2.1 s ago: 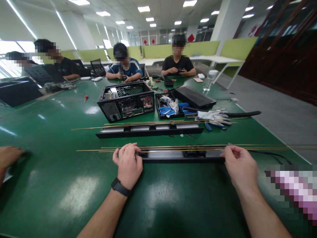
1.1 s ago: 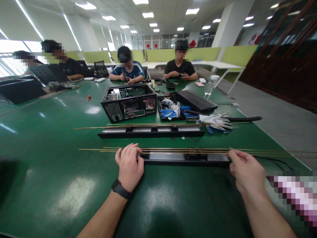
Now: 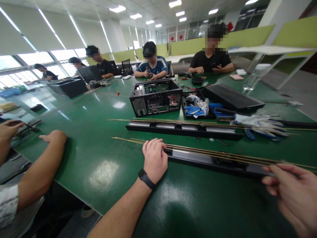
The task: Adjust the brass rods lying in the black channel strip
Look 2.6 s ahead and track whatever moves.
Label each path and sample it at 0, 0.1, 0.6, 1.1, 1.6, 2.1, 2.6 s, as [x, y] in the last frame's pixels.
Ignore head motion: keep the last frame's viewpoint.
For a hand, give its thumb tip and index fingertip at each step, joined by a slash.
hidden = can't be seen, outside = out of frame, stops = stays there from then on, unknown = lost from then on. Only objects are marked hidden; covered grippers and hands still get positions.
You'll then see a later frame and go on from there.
long thin brass rod: [196, 153] [193, 153] [189, 151] [186, 151] [183, 151] [180, 150] [178, 149]

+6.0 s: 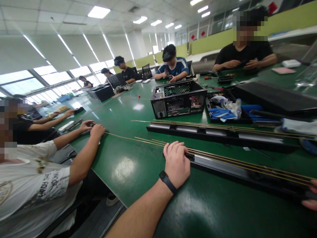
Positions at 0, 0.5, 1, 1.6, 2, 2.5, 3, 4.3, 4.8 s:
long thin brass rod: hidden [173, 147] [180, 151] [188, 152] [194, 154] [199, 155] [215, 160] [225, 163] [227, 163]
left hand: [182, 157]/[188, 153] [183, 156]/[188, 153] [184, 155]/[188, 153] [186, 155]/[188, 153] [186, 155]/[187, 153] [190, 155]/[188, 153] [198, 160]/[200, 154] [198, 160]/[202, 154] [199, 160]/[202, 154]

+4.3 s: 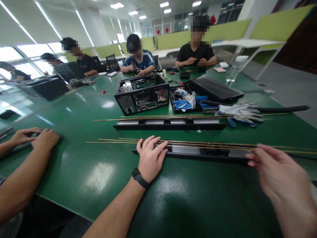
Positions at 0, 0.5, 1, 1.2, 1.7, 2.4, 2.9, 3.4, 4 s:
long thin brass rod: [186, 146] [187, 145] [194, 146] [199, 147] [205, 148] [203, 147] [206, 148] stops
right hand: [251, 149]/[257, 146] [256, 151]/[263, 146] [258, 147]/[268, 147] [252, 146]/[261, 147] [255, 149]/[263, 146] [257, 150]/[267, 146] [262, 151]/[273, 149] [259, 149]/[269, 149] [255, 150]/[266, 150]

